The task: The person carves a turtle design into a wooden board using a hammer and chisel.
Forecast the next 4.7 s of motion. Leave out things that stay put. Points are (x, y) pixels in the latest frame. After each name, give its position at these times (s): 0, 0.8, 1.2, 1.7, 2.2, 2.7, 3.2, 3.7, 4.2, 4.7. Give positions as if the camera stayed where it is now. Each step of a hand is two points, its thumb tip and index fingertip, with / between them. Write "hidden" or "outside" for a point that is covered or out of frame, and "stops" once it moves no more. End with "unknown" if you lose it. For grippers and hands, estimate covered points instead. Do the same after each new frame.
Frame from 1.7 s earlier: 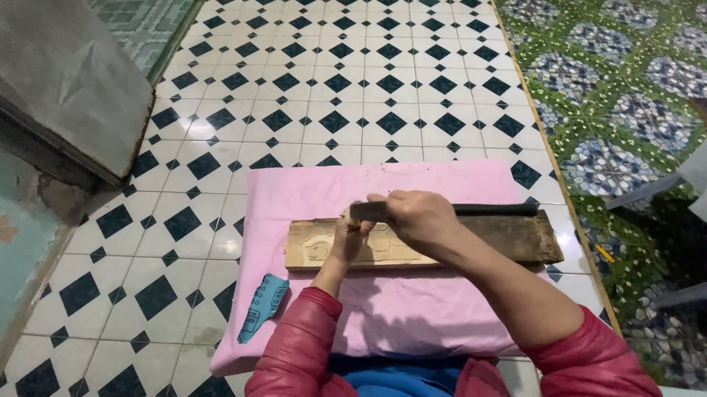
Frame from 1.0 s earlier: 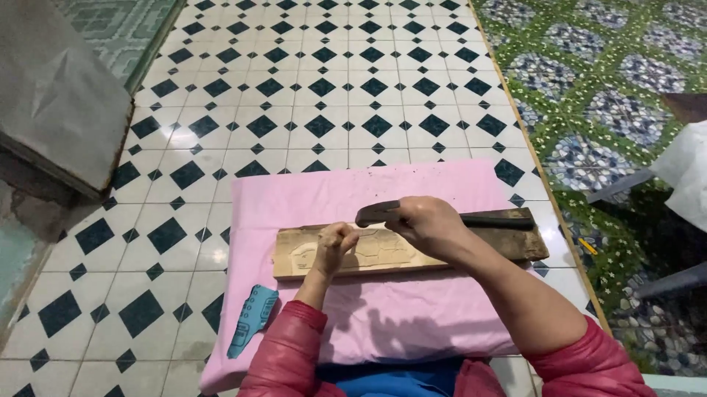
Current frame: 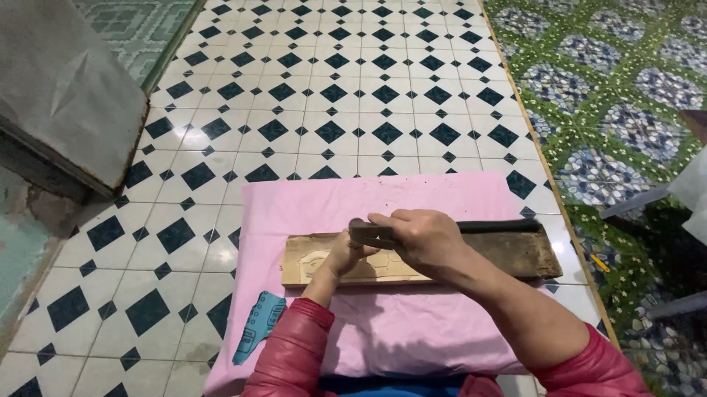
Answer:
claw hammer with black handle: (461, 227) (441, 251) (433, 243) (437, 243) (456, 231) (452, 237) (444, 231) (452, 239) (456, 244) (453, 238)
chisel with wooden handle: (358, 244) (355, 236) (343, 232) (352, 231) (360, 233) stops
left hand: (381, 251)/(373, 244) (372, 238)/(369, 237) (357, 218)/(356, 230) (372, 220)/(364, 230) (383, 235)/(379, 233) (381, 238)/(374, 235) (376, 235)/(366, 242) (378, 236)/(369, 239) (376, 235)/(373, 235) (378, 238)/(369, 240)
right hand: (382, 238)/(384, 233) (388, 255)/(371, 226) (395, 245)/(377, 219) (398, 253)/(385, 215) (371, 230)/(364, 202) (361, 234)/(357, 216) (352, 231)/(348, 216) (353, 234)/(357, 218) stops

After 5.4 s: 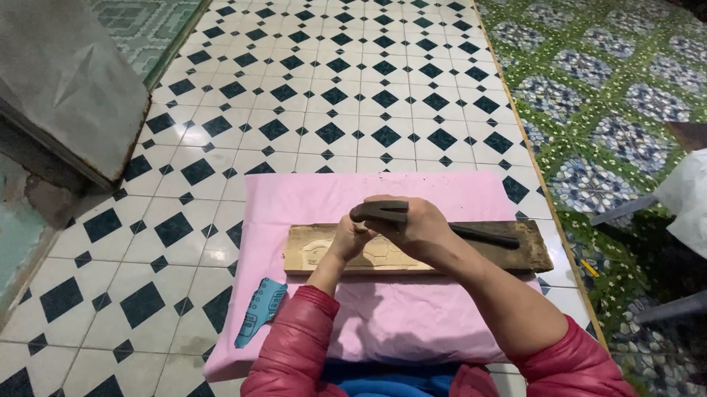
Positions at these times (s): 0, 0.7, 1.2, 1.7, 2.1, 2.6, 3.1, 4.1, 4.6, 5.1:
claw hammer with black handle: (456, 230) (466, 227) (449, 219) (454, 225) (457, 228) (464, 257) (438, 248) (435, 242) (432, 243) (435, 211)
chisel with wooden handle: (360, 228) (348, 223) (359, 226) (350, 225) (346, 223) (347, 222) (346, 220) (320, 227) (335, 227) (344, 230)
left hand: (381, 231)/(376, 229) (366, 219)/(361, 224) (380, 225)/(370, 230) (371, 219)/(360, 224) (362, 214)/(355, 223) (368, 214)/(356, 226) (365, 213)/(356, 223) (324, 208)/(320, 223) (355, 211)/(346, 230) (362, 223)/(359, 230)
right hand: (361, 225)/(358, 204) (374, 223)/(371, 199) (356, 216)/(354, 198) (361, 222)/(361, 206) (365, 226)/(364, 208) (387, 254)/(387, 243) (416, 257)/(424, 249) (424, 254)/(434, 259) (418, 248)/(430, 264) (351, 218)/(341, 199)

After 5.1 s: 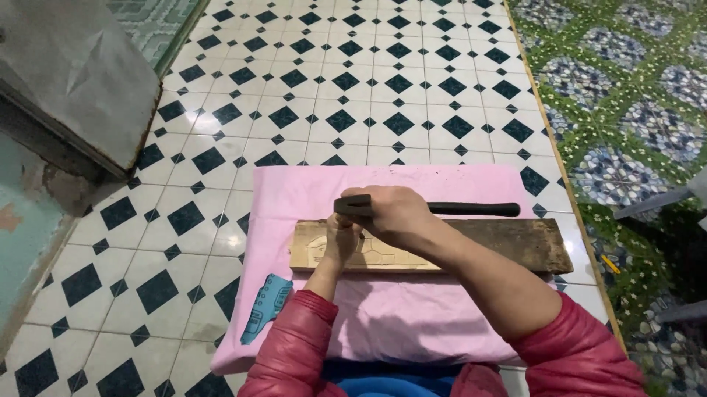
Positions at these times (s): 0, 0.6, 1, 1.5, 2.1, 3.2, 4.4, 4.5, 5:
claw hammer with black handle: (437, 207) (468, 211) (460, 217) (459, 218) (459, 215) (456, 229) (482, 210) (481, 215) (483, 220)
chisel with wooden handle: (347, 224) (332, 226) (337, 225) (346, 226) (358, 229) (340, 207) (340, 203) (344, 206) (349, 205)
left hand: (365, 217)/(362, 224) (349, 211)/(344, 227) (357, 214)/(348, 230) (366, 212)/(358, 226) (385, 222)/(379, 223) (351, 196)/(335, 191) (340, 191)/(344, 187) (345, 195)/(347, 192) (355, 202)/(358, 197)
right hand: (349, 215)/(339, 196) (366, 199)/(362, 174) (372, 217)/(366, 192) (373, 217)/(363, 195) (361, 209)/(357, 189) (418, 240)/(420, 225) (378, 194)/(374, 184) (386, 206)/(379, 196) (384, 214)/(379, 199)

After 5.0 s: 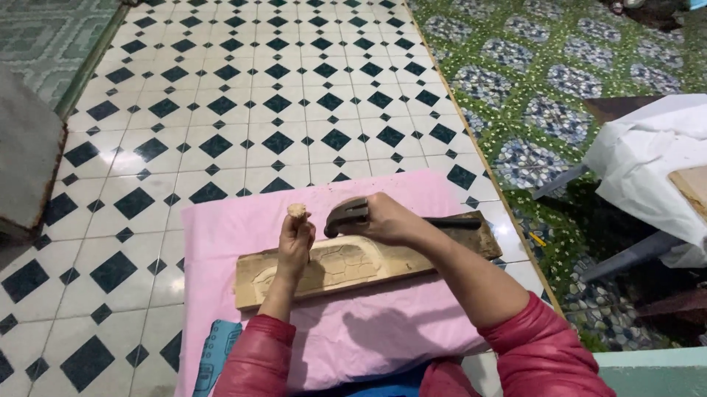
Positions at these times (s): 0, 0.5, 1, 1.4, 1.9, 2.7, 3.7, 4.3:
claw hammer with black handle: (426, 222) (403, 200) (406, 200) (409, 200) (413, 196) (405, 202) (431, 201) (435, 209)
chisel with wooden handle: (299, 226) (310, 235) (304, 230) (307, 227) (316, 228) (300, 226) (325, 228) (292, 237)
left hand: (304, 222)/(308, 216) (320, 231)/(316, 223) (312, 224)/(308, 214) (314, 220)/(315, 217) (320, 223)/(325, 215) (308, 224)/(306, 212) (334, 228)/(333, 224) (295, 230)/(291, 223)
right hand: (333, 231)/(326, 217) (299, 205)/(297, 195) (302, 206)/(302, 200) (304, 205)/(305, 201) (307, 190)/(308, 186) (307, 211)/(317, 212) (330, 188)/(334, 190) (333, 191)/(338, 196)

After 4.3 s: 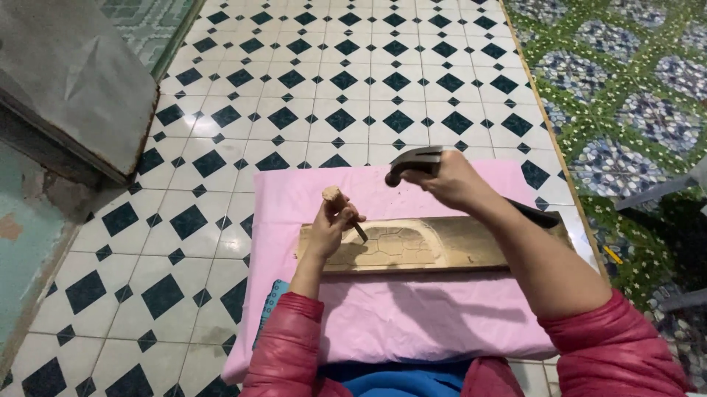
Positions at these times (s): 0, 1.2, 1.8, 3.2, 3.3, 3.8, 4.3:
claw hammer with black handle: (506, 204) (433, 190) (437, 192) (474, 195) (471, 197) (460, 194) (432, 195)
left hand: (350, 208)/(346, 200) (352, 227)/(348, 215) (351, 215)/(348, 209) (353, 219)/(349, 208) (357, 218)/(354, 207) (357, 222)/(354, 210) (360, 223)/(355, 222)
right hand: (398, 172)/(402, 178) (330, 195)/(349, 196) (333, 197)/(357, 198) (360, 198)/(378, 202) (352, 200)/(372, 201) (347, 197)/(368, 199) (328, 204)/(344, 209)

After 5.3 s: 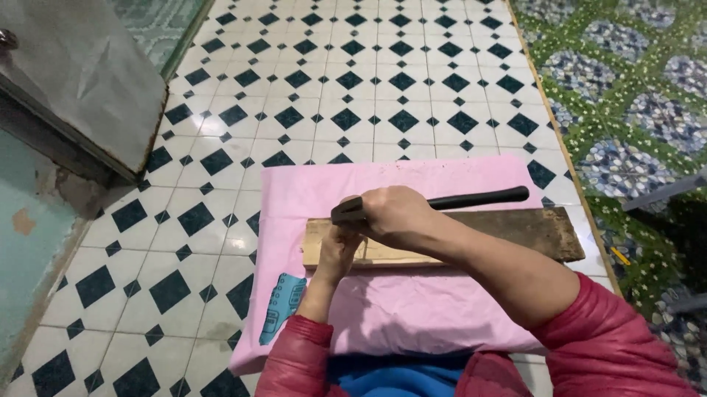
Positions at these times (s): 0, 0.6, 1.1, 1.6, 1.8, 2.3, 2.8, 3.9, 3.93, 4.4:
claw hammer with black handle: (437, 203) (449, 210) (446, 215) (451, 214) (446, 216) (444, 218) (440, 237) (448, 203) (451, 208) (465, 213)
left hand: (364, 235)/(359, 236) (369, 231)/(361, 229) (367, 235)/(358, 232) (363, 240)/(356, 238) (365, 242)/(355, 244) (364, 238)/(355, 237) (361, 241)/(358, 233) (355, 229)/(356, 233) (352, 228)/(351, 227) (375, 226)/(371, 222)
right hand: (343, 229)/(359, 223) (355, 223)/(355, 208) (350, 228)/(344, 212) (352, 230)/(358, 217) (354, 225)/(350, 209) (354, 236)/(348, 217) (392, 249)/(390, 235) (352, 217)/(363, 208) (353, 215)/(363, 209) (364, 201)/(364, 192)

